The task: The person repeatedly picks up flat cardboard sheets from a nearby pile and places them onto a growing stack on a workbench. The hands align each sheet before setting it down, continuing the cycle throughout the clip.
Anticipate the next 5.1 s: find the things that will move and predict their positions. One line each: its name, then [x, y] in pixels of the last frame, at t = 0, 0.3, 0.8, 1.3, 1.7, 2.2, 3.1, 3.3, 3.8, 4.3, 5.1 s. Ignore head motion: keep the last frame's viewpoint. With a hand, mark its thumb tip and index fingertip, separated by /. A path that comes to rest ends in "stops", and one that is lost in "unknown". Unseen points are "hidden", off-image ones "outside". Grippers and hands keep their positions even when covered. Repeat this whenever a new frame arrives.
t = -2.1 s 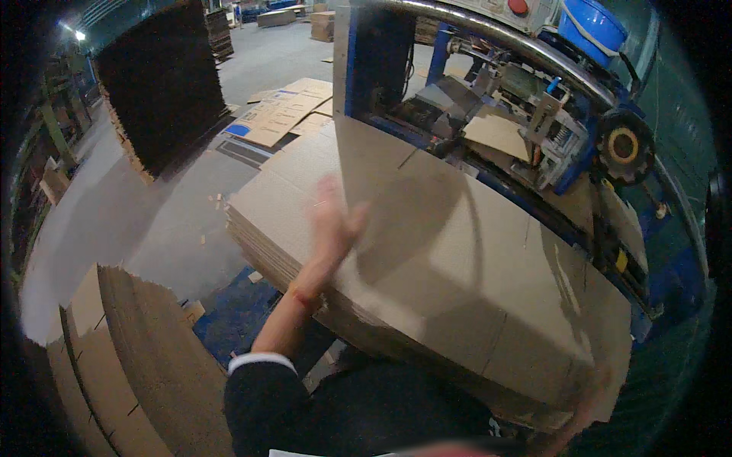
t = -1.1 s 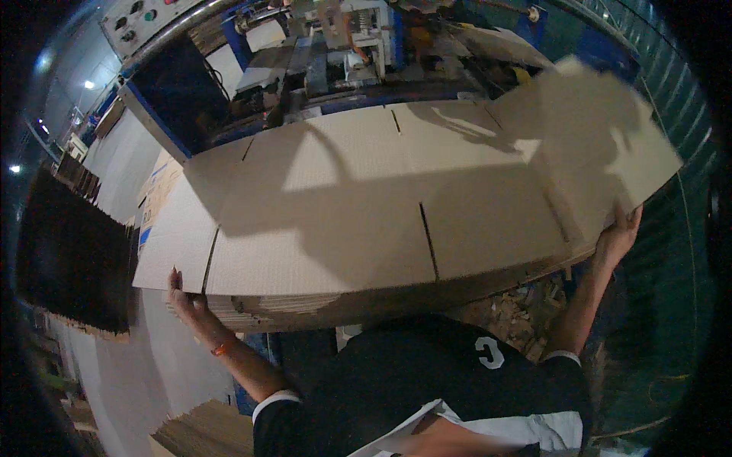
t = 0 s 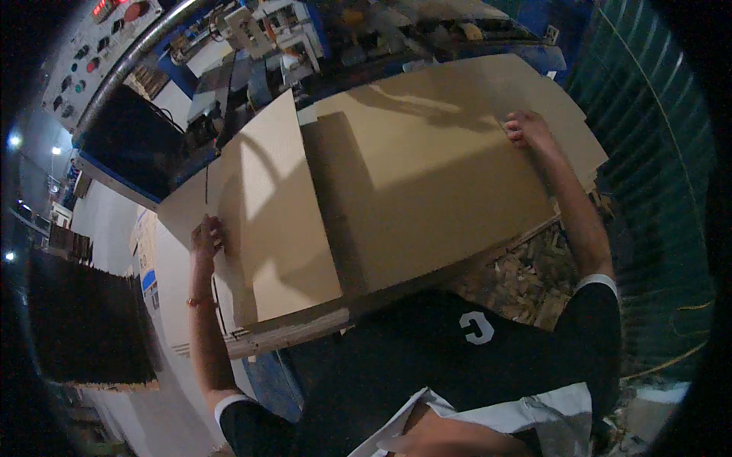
slotted brown cardboard sheet: [372, 189] [365, 183] [361, 188] [362, 177] [352, 140] [296, 82] hidden hidden hidden hidden hidden
slotted brown cardboard sheet: hidden hidden hidden hidden [358, 252] [358, 252] [326, 187] [331, 206] [368, 196] [361, 141] [311, 78]
left hand: [204, 216]/[212, 218] [216, 203]/[224, 218] [235, 205]/[227, 209] [320, 315]/[287, 260] [301, 249]/[274, 209] [268, 185]/[223, 165] [185, 322]/[180, 330] [174, 322]/[177, 309] [283, 314]/[288, 289] [274, 252]/[272, 219] [228, 248]/[190, 244]
right hand: [514, 112]/[510, 117] [502, 105]/[494, 112] [490, 112]/[499, 113] [508, 241]/[504, 191] [488, 182]/[481, 145] [474, 126]/[469, 99] [590, 119]/[594, 116] [606, 154]/[615, 134] [502, 252]/[480, 245] [468, 182]/[454, 163] [439, 110]/[436, 84]

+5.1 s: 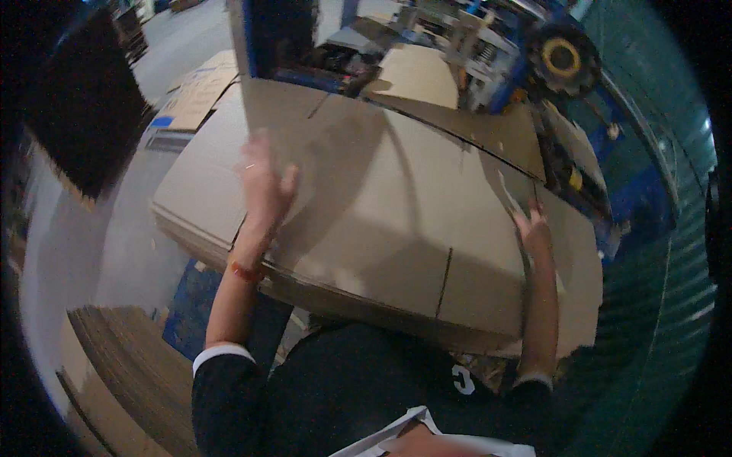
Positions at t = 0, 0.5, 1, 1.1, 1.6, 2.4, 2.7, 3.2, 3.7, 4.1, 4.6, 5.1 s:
slotted brown cardboard sheet: [395, 211] [390, 211] [430, 231] [432, 235] [442, 226] [479, 113] hidden hidden hidden hidden hidden hidden
slotted brown cardboard sheet: hidden hidden hidden hidden hidden [417, 218] [428, 220] [431, 217] [426, 217] [421, 240] [440, 206] [467, 131]
left hand: [289, 169]/[262, 134] [203, 194]/[171, 193] [176, 180]/[178, 172] [198, 217]/[198, 196] [305, 251]/[333, 238] [303, 153]/[293, 120] [189, 183]/[165, 180] [156, 190]/[146, 169] [146, 137]/[149, 121] [299, 293]/[328, 275] [344, 240]/[372, 225] [393, 148]/[414, 117]
right hand: [519, 217]/[532, 198] [563, 320]/[574, 328] [596, 349]/[605, 344] [560, 363]/[569, 359] [476, 336]/[480, 315] [532, 264]/[551, 249] [550, 325]/[566, 330] [614, 306]/[620, 309] [600, 318]/[604, 315] [469, 359]/[471, 339] [486, 309]/[494, 281] [508, 217]/[519, 194]

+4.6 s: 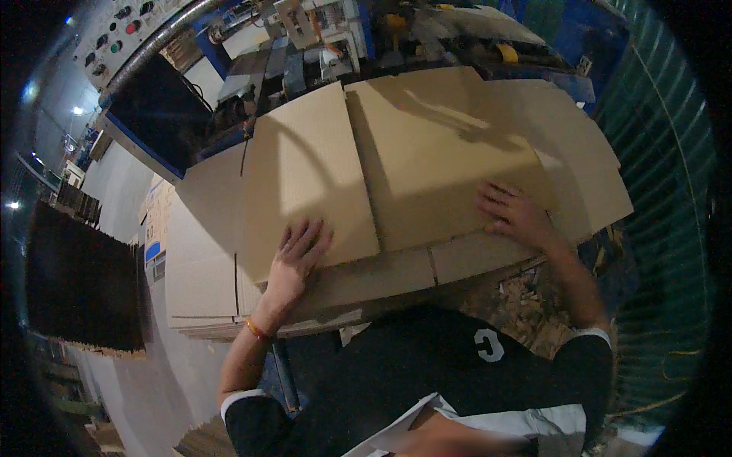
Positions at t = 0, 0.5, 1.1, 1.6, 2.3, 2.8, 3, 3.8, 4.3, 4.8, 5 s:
slotted brown cardboard sheet: [389, 169] [370, 88] hidden hidden hidden hidden hidden hidden hidden hidden hidden
slotted brown cardboard sheet: [377, 280] [377, 280] [368, 195] [375, 204] [391, 192] [384, 110] [376, 85] hidden hidden hidden hidden
slotted brown cardboard sheet: hidden hidden hidden hidden hidden [389, 205] [389, 205] [348, 198] [368, 221] [387, 198] [394, 159]
left hand: [317, 257]/[329, 231] [314, 152]/[309, 116] [202, 290]/[181, 300] [169, 290]/[171, 281] [308, 291]/[319, 264] [298, 161]/[303, 134] [283, 153]/[280, 127] [154, 305]/[144, 315] [194, 314]/[186, 304] [307, 289]/[321, 262] [311, 249]/[318, 218]
right hand: [490, 232]/[481, 201] [459, 134]/[455, 107] [596, 193]/[604, 186] [637, 183]/[648, 169] [488, 267]/[474, 243] [441, 150]/[436, 124] [428, 127]/[431, 109] [596, 177]/[611, 176] [604, 238]/[615, 226] [482, 273]/[467, 253] [470, 224]/[459, 194]

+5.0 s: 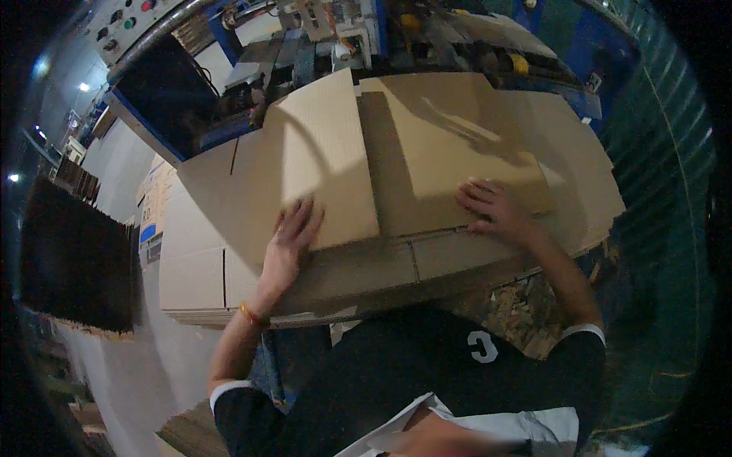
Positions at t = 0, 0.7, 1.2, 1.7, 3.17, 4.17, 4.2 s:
slotted brown cardboard sheet: [400, 158] [348, 61] hidden hidden hidden hidden hidden
slotted brown cardboard sheet: [372, 265] [372, 265] [315, 209] [306, 188] [396, 146] hidden hidden
slotted brown cardboard sheet: hidden hidden hidden hidden [377, 251] [406, 179] [404, 181]
left hand: [309, 242]/[319, 211] [214, 226]/[178, 229] [228, 275]/[193, 284] [195, 297]/[179, 311] [296, 221]/[310, 193] [181, 287]/[165, 293] [183, 289]/[167, 295]
right hand: [470, 229]/[461, 198] [543, 183]/[552, 162] [583, 202]/[597, 189] [622, 197]/[634, 187] [501, 209]/[490, 184] [575, 210]/[594, 208] [573, 210]/[593, 207]

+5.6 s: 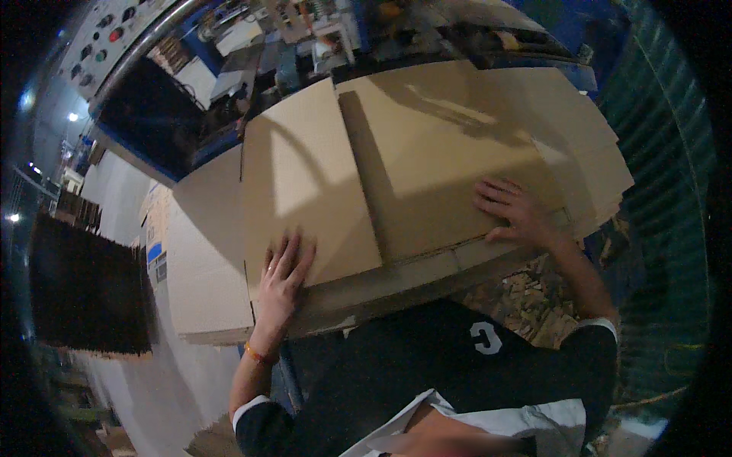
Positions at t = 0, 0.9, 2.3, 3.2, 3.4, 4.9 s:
slotted brown cardboard sheet: [389, 166] [421, 163] [437, 178] [384, 176] [383, 173] hidden
left hand: [300, 275]/[313, 248] [323, 169]/[327, 166] [350, 190]/[344, 179] [317, 272]/[325, 240] [309, 267]/[318, 235] [180, 319]/[175, 316]
right hand: [487, 239]/[475, 204] [501, 100]/[501, 103] [502, 102]/[490, 106] [527, 225]/[526, 178] [524, 245]/[520, 191] [596, 180]/[612, 180]

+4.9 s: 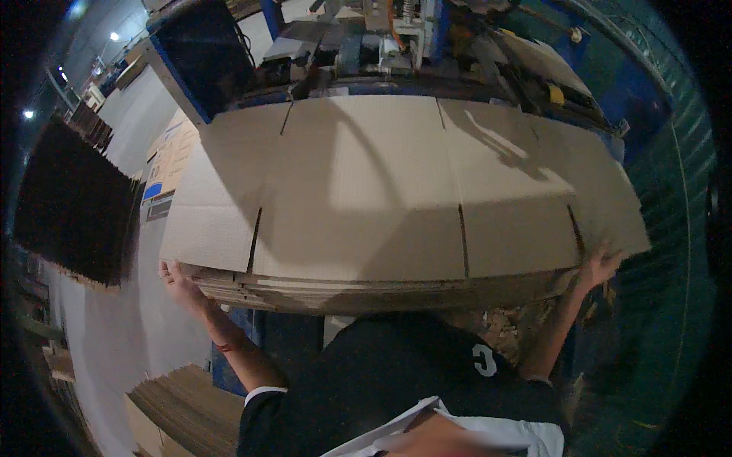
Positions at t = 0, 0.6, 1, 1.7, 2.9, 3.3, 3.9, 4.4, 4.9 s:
slotted brown cardboard sheet: [400, 185] [421, 203] [440, 198] [431, 116] hidden hidden hidden hidden hidden
slotted brown cardboard sheet: hidden hidden hidden [408, 210] [412, 181] [433, 211] [434, 181] [425, 114] [410, 55]
left hand: [170, 261]/[164, 257] [227, 266]/[215, 246] [314, 273]/[335, 250] [332, 157]/[339, 121] [154, 244]/[152, 233] [243, 282]/[235, 260] [311, 257]/[328, 227] [334, 153]/[340, 122] [209, 216]/[174, 215]
right hand: [601, 242]/[615, 246] [568, 303]/[571, 289] [538, 297]/[536, 284] [522, 178]/[518, 163] [628, 234]/[633, 228] [534, 306]/[533, 294] [512, 283]/[505, 256] [522, 179]/[521, 154] [588, 231]/[601, 226]

